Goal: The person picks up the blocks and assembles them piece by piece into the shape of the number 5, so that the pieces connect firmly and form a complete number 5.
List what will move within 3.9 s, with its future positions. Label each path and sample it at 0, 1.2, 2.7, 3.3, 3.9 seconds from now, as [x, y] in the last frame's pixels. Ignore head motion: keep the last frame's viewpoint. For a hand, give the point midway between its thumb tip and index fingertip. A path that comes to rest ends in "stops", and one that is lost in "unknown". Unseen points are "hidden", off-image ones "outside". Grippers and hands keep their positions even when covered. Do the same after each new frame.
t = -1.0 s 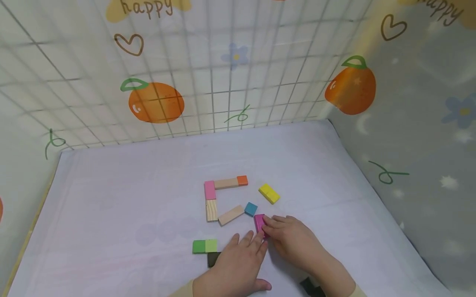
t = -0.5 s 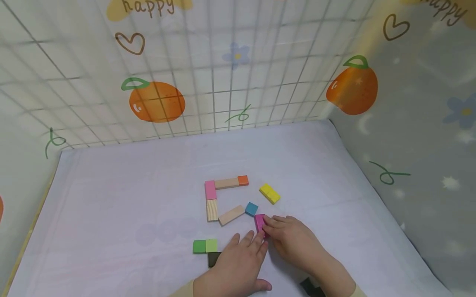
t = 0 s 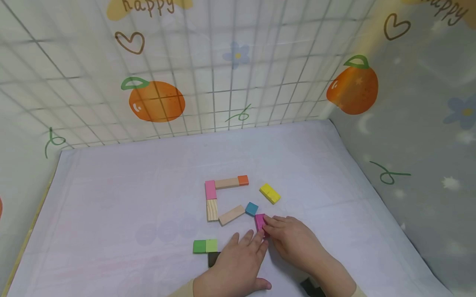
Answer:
yellow rectangular block: [270, 194] [280, 226] [270, 249] stops
right hand: [277, 229] [294, 220] [289, 221] stops

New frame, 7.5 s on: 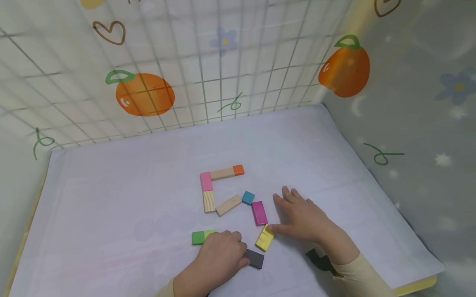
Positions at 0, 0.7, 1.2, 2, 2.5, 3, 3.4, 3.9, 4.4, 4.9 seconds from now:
green square block: [198, 238] [198, 238] [198, 238] [198, 238] [198, 238] [198, 238] [200, 237] [199, 237] [202, 243] [213, 249]
light lime-green square block: [208, 233] [208, 233] [208, 233] [208, 233] [208, 233] [208, 233] [208, 233] [208, 233] [210, 235] [218, 234]
left hand: [259, 256] [259, 252] [260, 253] [261, 252] [261, 252] [254, 246] [220, 242] [219, 237] [222, 242] [233, 249]

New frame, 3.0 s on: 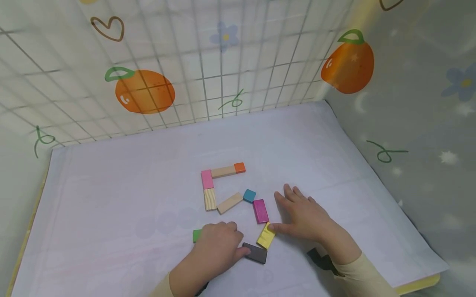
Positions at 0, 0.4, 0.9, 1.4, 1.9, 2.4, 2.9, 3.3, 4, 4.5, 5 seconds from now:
green square block: [197, 236] [201, 235] [201, 235] [203, 241] [215, 247] [225, 247] [225, 245] [228, 246] [229, 247] stops
light lime-green square block: [210, 232] [210, 232] [210, 232] [212, 233] [219, 232] stops
left hand: [256, 244] [221, 240] [220, 236] [223, 241] [234, 247] [242, 245] stops
right hand: [285, 207] [284, 207] [285, 208] [280, 218] unknown

